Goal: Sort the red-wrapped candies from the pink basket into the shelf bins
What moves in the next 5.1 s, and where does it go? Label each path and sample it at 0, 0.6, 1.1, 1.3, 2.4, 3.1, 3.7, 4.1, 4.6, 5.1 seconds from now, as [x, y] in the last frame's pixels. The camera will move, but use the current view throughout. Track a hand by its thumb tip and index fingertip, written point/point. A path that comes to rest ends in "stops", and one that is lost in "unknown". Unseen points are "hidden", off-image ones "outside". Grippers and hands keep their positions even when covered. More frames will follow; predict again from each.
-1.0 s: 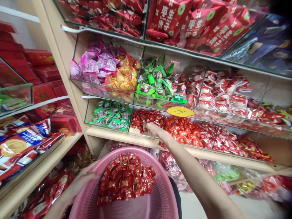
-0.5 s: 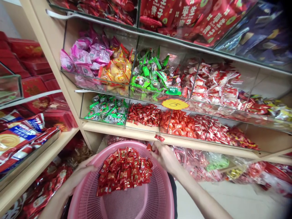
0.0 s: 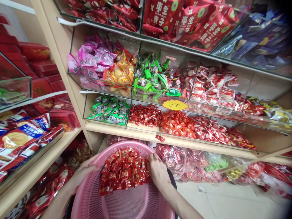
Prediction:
pink plastic basket: [123, 186] [123, 183] [124, 179] [124, 180] [122, 187] stops
right hand: [155, 162]/[151, 161] [153, 140]/[153, 142] [152, 117]/[149, 117] [151, 118]/[148, 117] [156, 157]/[151, 158] [147, 156]/[144, 154] [149, 164]/[144, 157] [147, 160]/[142, 151] [154, 125]/[154, 122] [149, 131]/[153, 124]

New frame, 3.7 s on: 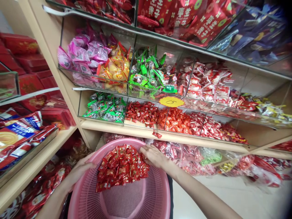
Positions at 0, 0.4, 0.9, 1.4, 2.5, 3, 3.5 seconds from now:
right hand: [146, 159]/[141, 153] [143, 156]/[139, 147] [151, 122]/[150, 118] [146, 128]/[150, 121] [150, 126]/[152, 121] [140, 163]/[138, 161] [137, 163]/[137, 159]

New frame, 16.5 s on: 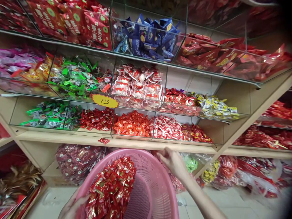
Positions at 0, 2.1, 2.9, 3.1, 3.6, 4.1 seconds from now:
pink plastic basket: [128, 193] [130, 201] [129, 202] [129, 201] [128, 205] [128, 203]
orange-red wrapped candy: hidden hidden hidden hidden [145, 140] [148, 174]
left hand: [88, 192]/[87, 189] [94, 198]/[88, 185] [94, 198]/[90, 184] [95, 197]/[90, 184] [96, 199]/[92, 183] [96, 202]/[91, 185]
right hand: [158, 154]/[161, 157] [143, 160]/[140, 157] [147, 128]/[143, 124] [147, 128]/[143, 124] [150, 134]/[149, 133] [145, 166]/[142, 167]

